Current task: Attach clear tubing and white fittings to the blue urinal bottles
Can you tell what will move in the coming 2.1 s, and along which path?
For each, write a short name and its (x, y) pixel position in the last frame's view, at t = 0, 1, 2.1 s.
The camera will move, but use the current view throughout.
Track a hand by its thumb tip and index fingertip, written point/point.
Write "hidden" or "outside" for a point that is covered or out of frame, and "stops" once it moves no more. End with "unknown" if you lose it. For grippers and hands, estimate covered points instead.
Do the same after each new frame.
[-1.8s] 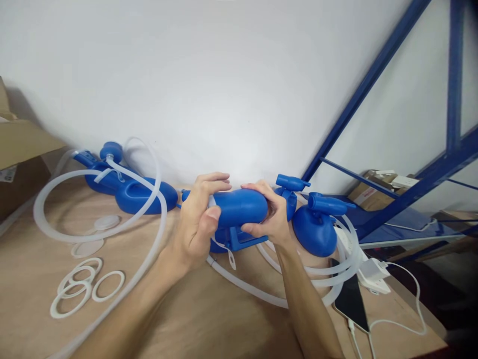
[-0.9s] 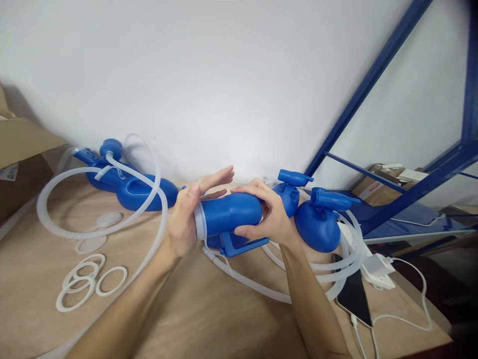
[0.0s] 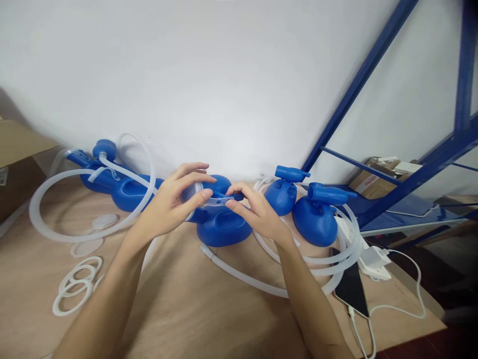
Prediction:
blue funnel cup with white lid: (212, 191) (226, 194) (228, 197)
left hand: (214, 194)/(215, 183) (222, 200)/(227, 197) (225, 201)/(230, 197)
right hand: (225, 200)/(224, 198) (229, 206)/(239, 212) (238, 207)/(246, 217)

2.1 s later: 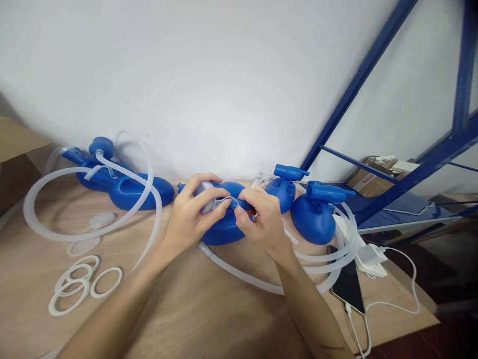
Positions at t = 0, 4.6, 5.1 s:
clear corrugated tube with white cap: hidden (185, 205) (212, 242)
left hand: (224, 199)/(228, 195) (102, 140)/(130, 147) (146, 193)/(146, 189)
right hand: (237, 205)/(244, 216) (227, 236)/(214, 196) (297, 200)/(290, 187)

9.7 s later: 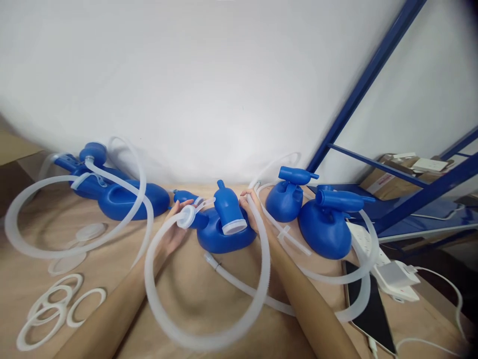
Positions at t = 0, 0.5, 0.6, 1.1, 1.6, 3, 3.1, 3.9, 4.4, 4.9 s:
clear corrugated tube with white cap: (213, 342) (194, 327) (195, 327) (196, 325) (197, 328) (200, 328) (201, 328) (204, 326) (199, 326) (189, 320)
left hand: (182, 199)/(193, 202) (183, 206)/(203, 202) unknown

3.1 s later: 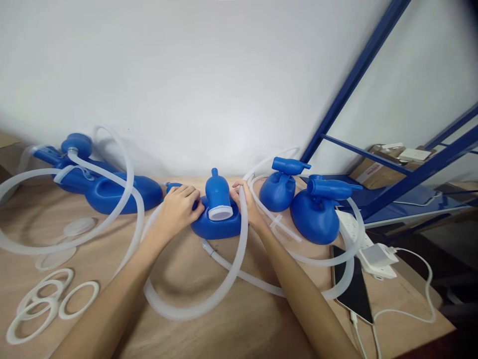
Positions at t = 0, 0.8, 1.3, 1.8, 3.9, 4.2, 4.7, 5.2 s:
clear corrugated tube with white cap: (194, 312) (198, 311) (193, 311) (183, 306) (217, 305) (225, 294) (253, 293) (234, 319)
left hand: (200, 199)/(197, 202) (199, 198)/(199, 201) (200, 200)/(200, 200) (201, 202)/(199, 203) (81, 173)/(94, 151) (85, 182)/(86, 154) unknown
right hand: (230, 189)/(234, 189) (230, 189)/(234, 189) (230, 189)/(234, 189) (230, 190)/(234, 189) (304, 213)/(283, 216) (280, 201)/(280, 210) (286, 208)/(286, 213) (252, 181)/(242, 169)

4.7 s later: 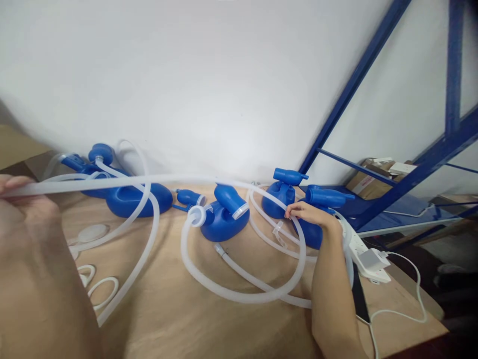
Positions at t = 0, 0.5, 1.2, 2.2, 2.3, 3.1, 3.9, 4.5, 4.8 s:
clear corrugated tube with white cap: (258, 297) (252, 291) (261, 313) (261, 316) (261, 314) (260, 314) (263, 306) stops
right hand: (287, 214)/(287, 219) (258, 189)/(247, 178) (240, 207)/(236, 191) (235, 196)/(233, 194) (234, 195)/(233, 193) (235, 193)/(233, 192) (235, 188)/(234, 188) stops

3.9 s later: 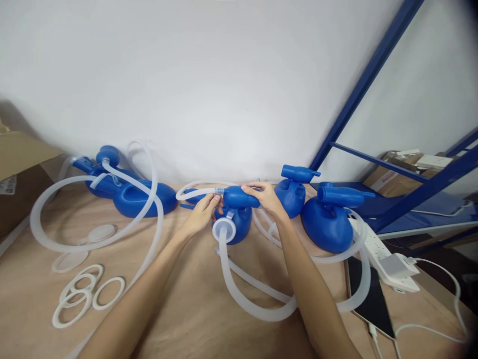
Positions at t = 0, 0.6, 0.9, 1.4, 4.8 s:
blue funnel cup with white rim: (193, 196) (193, 196) (193, 196) hidden (161, 177)
blue urinal bottle: (144, 198) (144, 198) (144, 198) (144, 198) (154, 199)
left hand: (224, 194)/(223, 203) (225, 194)/(219, 205) (225, 193)/(223, 205) (213, 196)/(216, 189) (154, 187)/(154, 178)

